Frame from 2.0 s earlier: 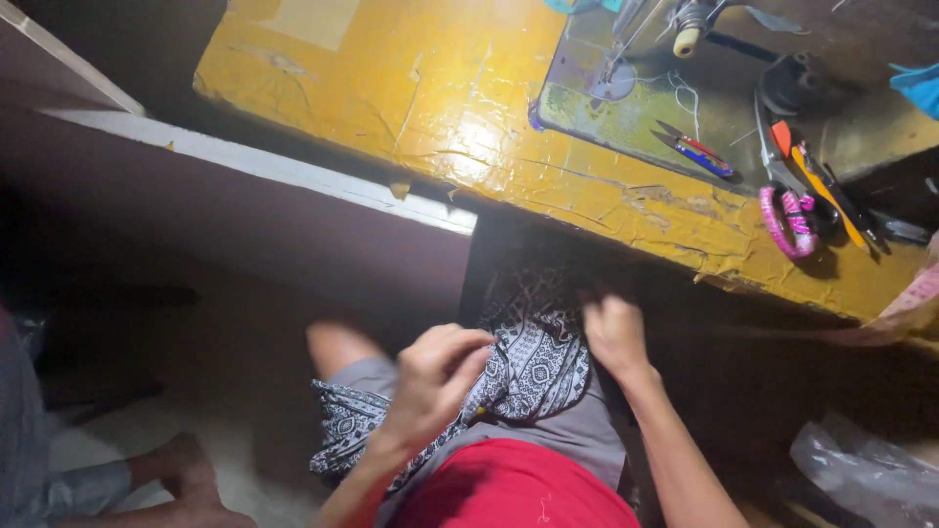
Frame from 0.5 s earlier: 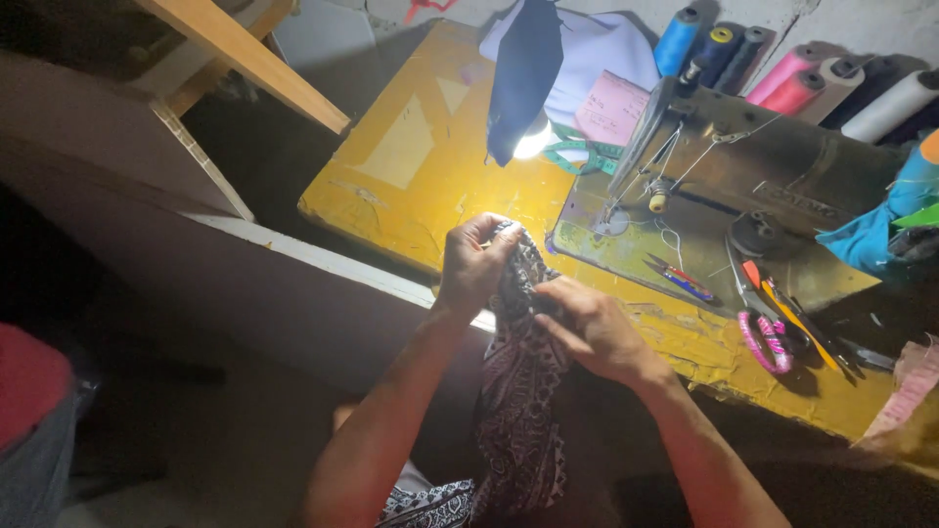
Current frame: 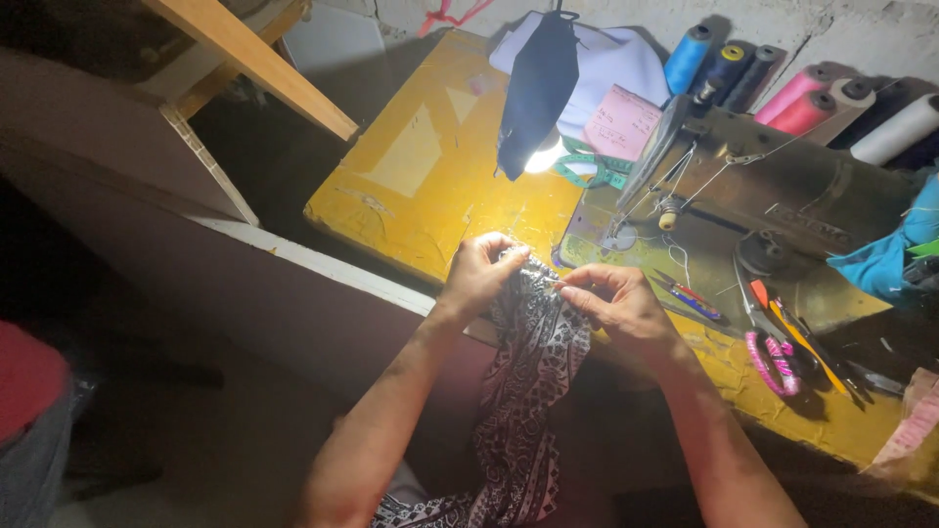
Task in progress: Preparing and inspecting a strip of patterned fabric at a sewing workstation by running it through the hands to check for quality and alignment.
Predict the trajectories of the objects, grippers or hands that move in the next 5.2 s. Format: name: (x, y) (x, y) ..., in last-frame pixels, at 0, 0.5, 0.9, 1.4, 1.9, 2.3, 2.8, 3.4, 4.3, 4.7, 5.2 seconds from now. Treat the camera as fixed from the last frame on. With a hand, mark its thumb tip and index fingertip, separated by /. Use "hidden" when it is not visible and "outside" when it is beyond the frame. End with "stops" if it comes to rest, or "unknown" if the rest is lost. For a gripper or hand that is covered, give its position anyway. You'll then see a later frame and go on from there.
left hand: (529, 259)/(529, 259) (539, 290)/(543, 282) (538, 259)/(540, 264) (516, 252)/(516, 263) (513, 249)/(513, 259) (514, 247)/(513, 256) (514, 249)/(513, 255) (535, 268)/(535, 273) (534, 284)/(527, 295) stops
right hand: (561, 290)/(557, 287) (576, 272)/(569, 275) (546, 296)/(546, 293) (585, 263)/(577, 285) (562, 273)/(561, 286) (557, 287)/(556, 292) (622, 245)/(613, 274) (561, 281)/(554, 290) (562, 279)/(560, 282) (552, 288)/(553, 289) (587, 295)/(577, 296)

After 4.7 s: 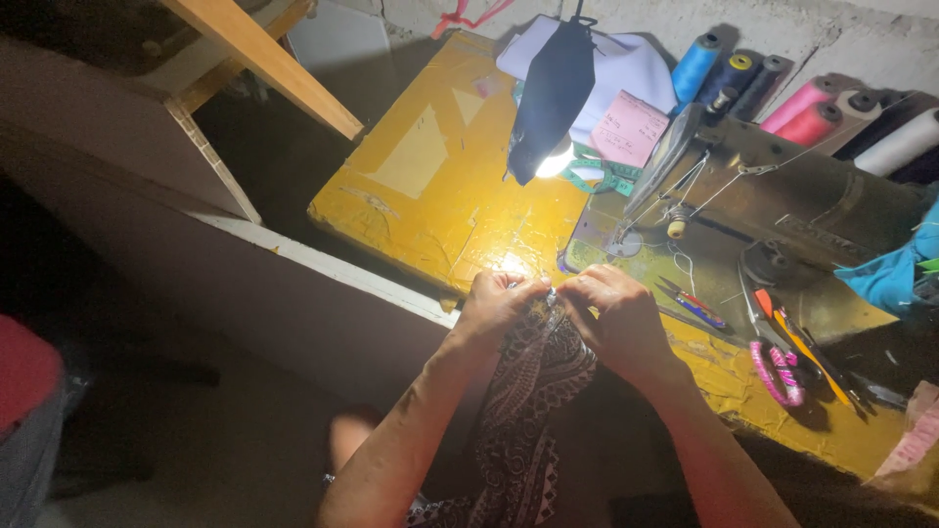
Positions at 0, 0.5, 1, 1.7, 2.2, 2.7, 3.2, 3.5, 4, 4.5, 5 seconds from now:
left hand: (552, 288)/(539, 305) (546, 293)/(539, 301) (549, 291)/(540, 301) (549, 276)/(550, 294) (535, 293)/(538, 289) (549, 289)/(536, 278) (556, 300)/(540, 278) (562, 303)/(541, 276) (558, 301)/(538, 280) (568, 307)/(540, 277) (568, 314)/(546, 274)
right hand: (561, 294)/(563, 295) (598, 303)/(587, 303) (561, 305)/(560, 283) (569, 287)/(558, 304) (568, 303)/(567, 295) (563, 315)/(576, 308) (594, 278)/(588, 292) (569, 303)/(567, 302) (572, 314)/(577, 315) (586, 301)/(580, 313) (589, 297)/(590, 280)

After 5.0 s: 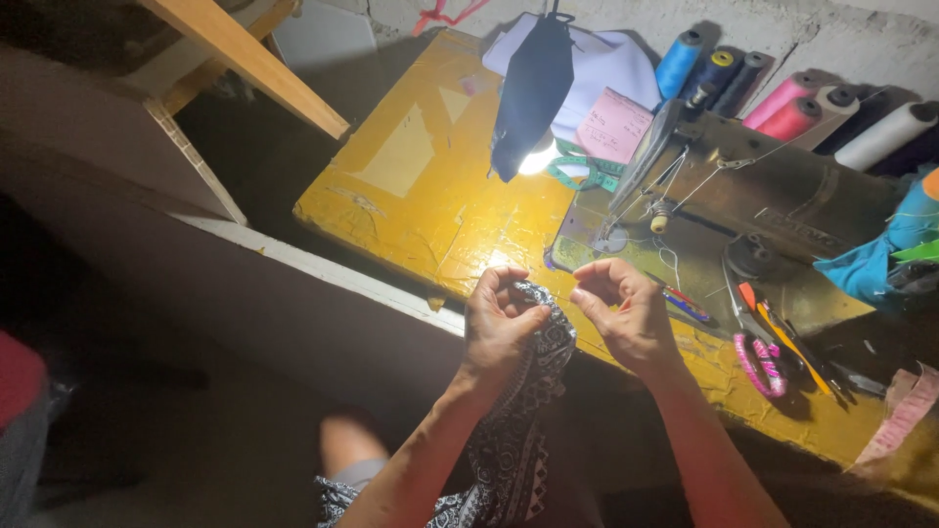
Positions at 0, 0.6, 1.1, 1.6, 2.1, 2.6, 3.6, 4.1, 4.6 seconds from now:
left hand: (551, 310)/(530, 270) (548, 311)/(528, 270) (546, 311)/(525, 268) (537, 295)/(519, 267) (546, 297)/(522, 270) (559, 309)/(532, 268) (551, 312)/(537, 269) (556, 308)/(533, 268) (555, 320)/(545, 269)
right hand: (573, 292)/(573, 275) (561, 310)/(563, 283) (588, 282)/(583, 278) (553, 323)/(557, 322) (560, 316)/(562, 315) (563, 306)/(564, 286) (559, 326)/(563, 291) (564, 310)/(564, 301) (562, 313)/(570, 319)

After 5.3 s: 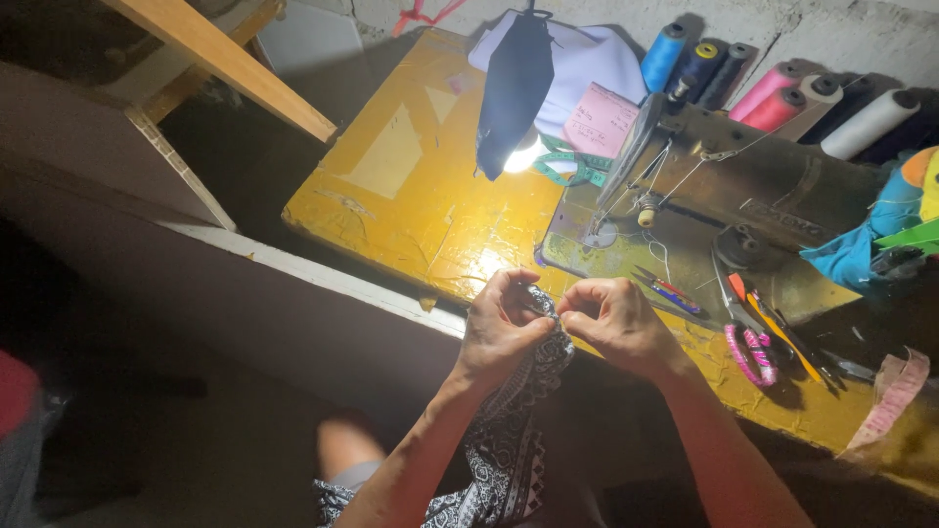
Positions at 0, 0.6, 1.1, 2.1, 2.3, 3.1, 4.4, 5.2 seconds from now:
black and white patterned fabric: (511, 417) (507, 416) (510, 415) (512, 414) (512, 414) (510, 412) (506, 409) (508, 393)
left hand: (555, 326)/(540, 279) (547, 324)/(533, 278) (544, 316)/(526, 274) (536, 295)/(531, 299) (529, 298)/(526, 299) (544, 306)/(528, 295) (547, 301)/(547, 305) (494, 251)/(498, 260)
right hand: (565, 317)/(563, 318) (569, 317)/(562, 318) (541, 340)/(554, 309) (562, 312)/(552, 316) (562, 307)/(550, 321) (563, 307)/(563, 292) (563, 299)/(558, 316) (586, 286)/(581, 294)

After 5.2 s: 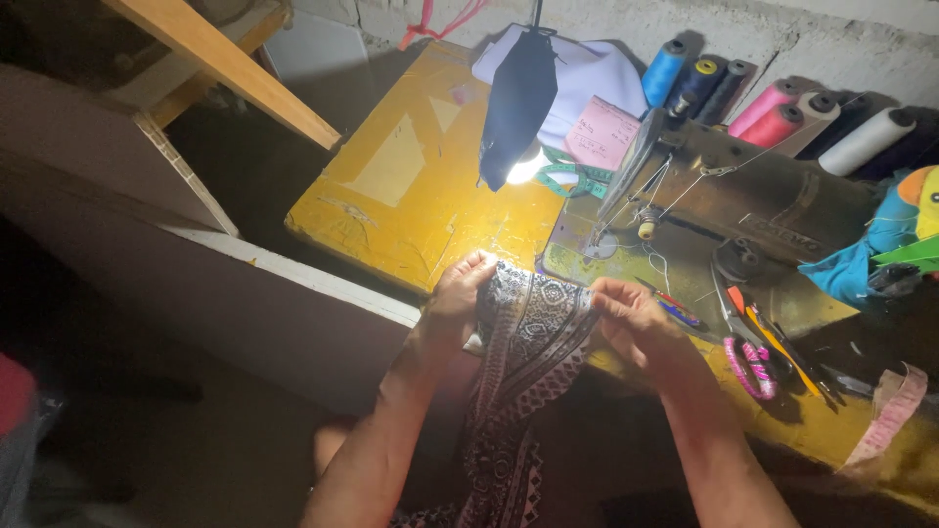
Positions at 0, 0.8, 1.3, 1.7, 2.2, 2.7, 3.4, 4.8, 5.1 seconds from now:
left hand: (496, 260)/(500, 269) (563, 287)/(566, 260) (475, 251)/(486, 251) (549, 297)/(549, 272) (504, 267)/(504, 278) (530, 287)/(526, 288) (526, 274)/(532, 279) (537, 285)/(529, 296) (547, 284)/(541, 296)
right hand: (586, 297)/(581, 305) (573, 284)/(574, 290) (564, 324)/(557, 321) (549, 298)/(542, 293) (562, 308)/(567, 304) (564, 289)/(562, 298) (568, 288)/(568, 297) (580, 276)/(573, 284) (545, 295)/(547, 295)

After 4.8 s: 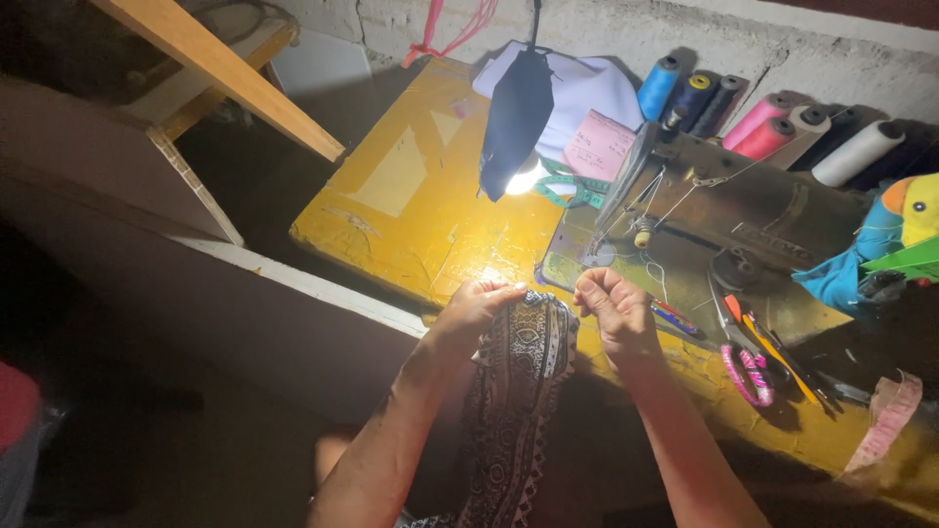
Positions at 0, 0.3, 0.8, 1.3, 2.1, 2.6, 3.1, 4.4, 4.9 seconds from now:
black and white patterned fabric: (514, 411) (514, 412) (513, 412) (510, 412) (513, 412) (512, 425) (514, 440) stops
left hand: (538, 292)/(530, 302) (547, 290)/(542, 302) (535, 296)/(533, 300) (542, 320)/(546, 306) (545, 315)/(544, 312) (560, 331)/(573, 317) (572, 337)/(579, 336) (533, 350)/(527, 343) (552, 328)/(551, 326)
right hand: (579, 283)/(573, 291) (545, 302)/(548, 301) (546, 301)/(549, 295) (555, 294)/(558, 300) (601, 275)/(594, 281) (621, 282)/(614, 283) (601, 303)/(598, 306) (589, 311)/(607, 344) (599, 309)/(620, 350)

